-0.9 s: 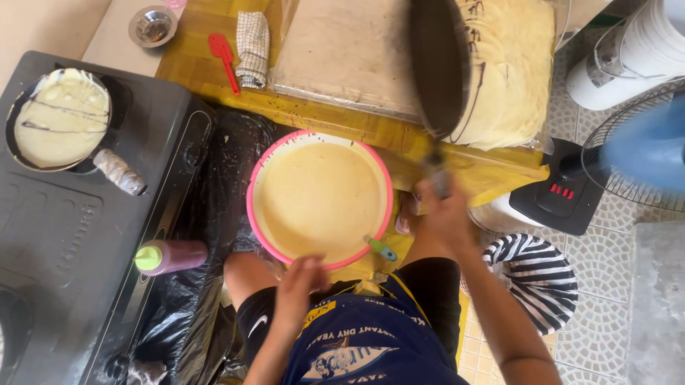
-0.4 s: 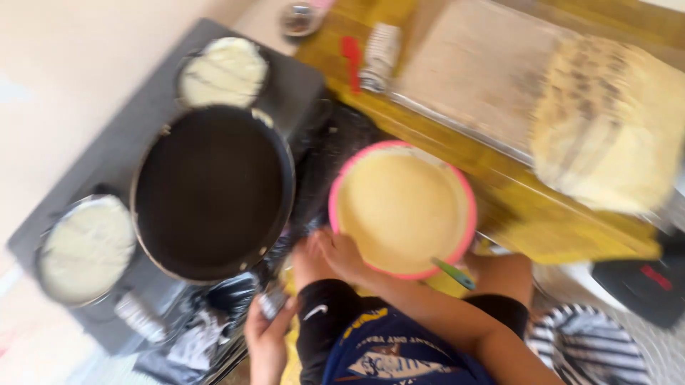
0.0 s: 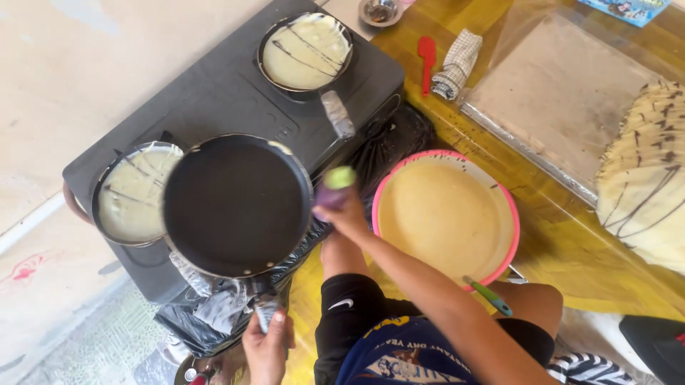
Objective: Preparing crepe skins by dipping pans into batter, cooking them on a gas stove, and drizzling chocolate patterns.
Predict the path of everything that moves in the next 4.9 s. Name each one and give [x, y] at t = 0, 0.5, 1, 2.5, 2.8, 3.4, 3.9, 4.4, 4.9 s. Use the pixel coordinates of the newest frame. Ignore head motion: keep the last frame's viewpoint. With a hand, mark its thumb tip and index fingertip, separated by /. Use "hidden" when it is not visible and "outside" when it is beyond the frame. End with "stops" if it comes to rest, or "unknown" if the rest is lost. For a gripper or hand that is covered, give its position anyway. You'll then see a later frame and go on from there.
black frying pan with wrapped handle: [238, 206] [451, 223] [473, 225] [433, 208] [445, 202] [452, 189] [449, 169] [494, 211] [505, 209]
chocolate squeeze bottle with green cap: [335, 189] [486, 263] [545, 261] [323, 200] stops
ladle with green handle: [479, 290] [479, 290] [479, 290] [511, 252] [548, 248] [526, 216] [537, 214] [533, 221] [567, 221]
left hand: [281, 311]/[283, 317] [410, 288]/[399, 301] [431, 288]/[418, 301] [392, 271]/[375, 281] [400, 246]/[376, 246] [417, 228]/[406, 246] [424, 248]/[425, 261] [445, 237]/[434, 256] [438, 265]/[425, 276]
right hand: [318, 209]/[334, 188] [479, 287]/[499, 257] [533, 280]/[554, 262] [528, 270]/[531, 270] [608, 287]/[600, 287] [579, 268]/[575, 246] [593, 275]/[596, 250] [570, 280]/[580, 256] [605, 295]/[617, 268]

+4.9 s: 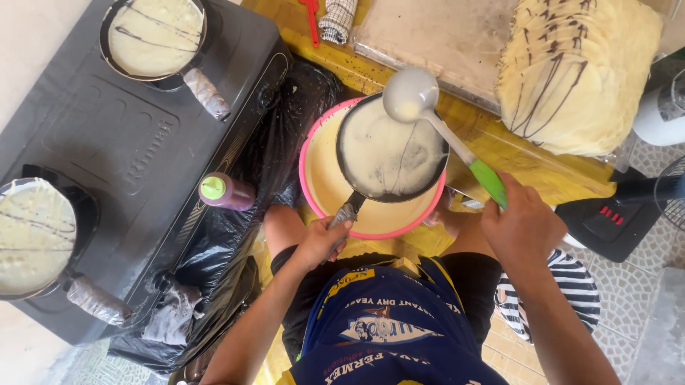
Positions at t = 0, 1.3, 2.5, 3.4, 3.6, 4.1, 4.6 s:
black frying pan with wrapped handle: [392, 148] [370, 153] [224, 44] [139, 49] stops
black frying pan with wrapped handle: [155, 35] [155, 35] outside outside outside outside [220, 56]
ladle with green handle: [452, 141] [413, 220] [421, 224] stops
left hand: [350, 220]/[343, 234] [315, 207]/[310, 214] [243, 118]/[260, 140] [225, 141]/[271, 161] [299, 194]/[321, 211] [338, 204]/[347, 232] [327, 242]/[326, 262]
right hand: [496, 201]/[502, 173] [414, 235]/[424, 231] [243, 5]/[235, 26] [552, 78]/[553, 80] [600, 43]/[620, 24] [614, 6]/outside [339, 124]/[324, 143]

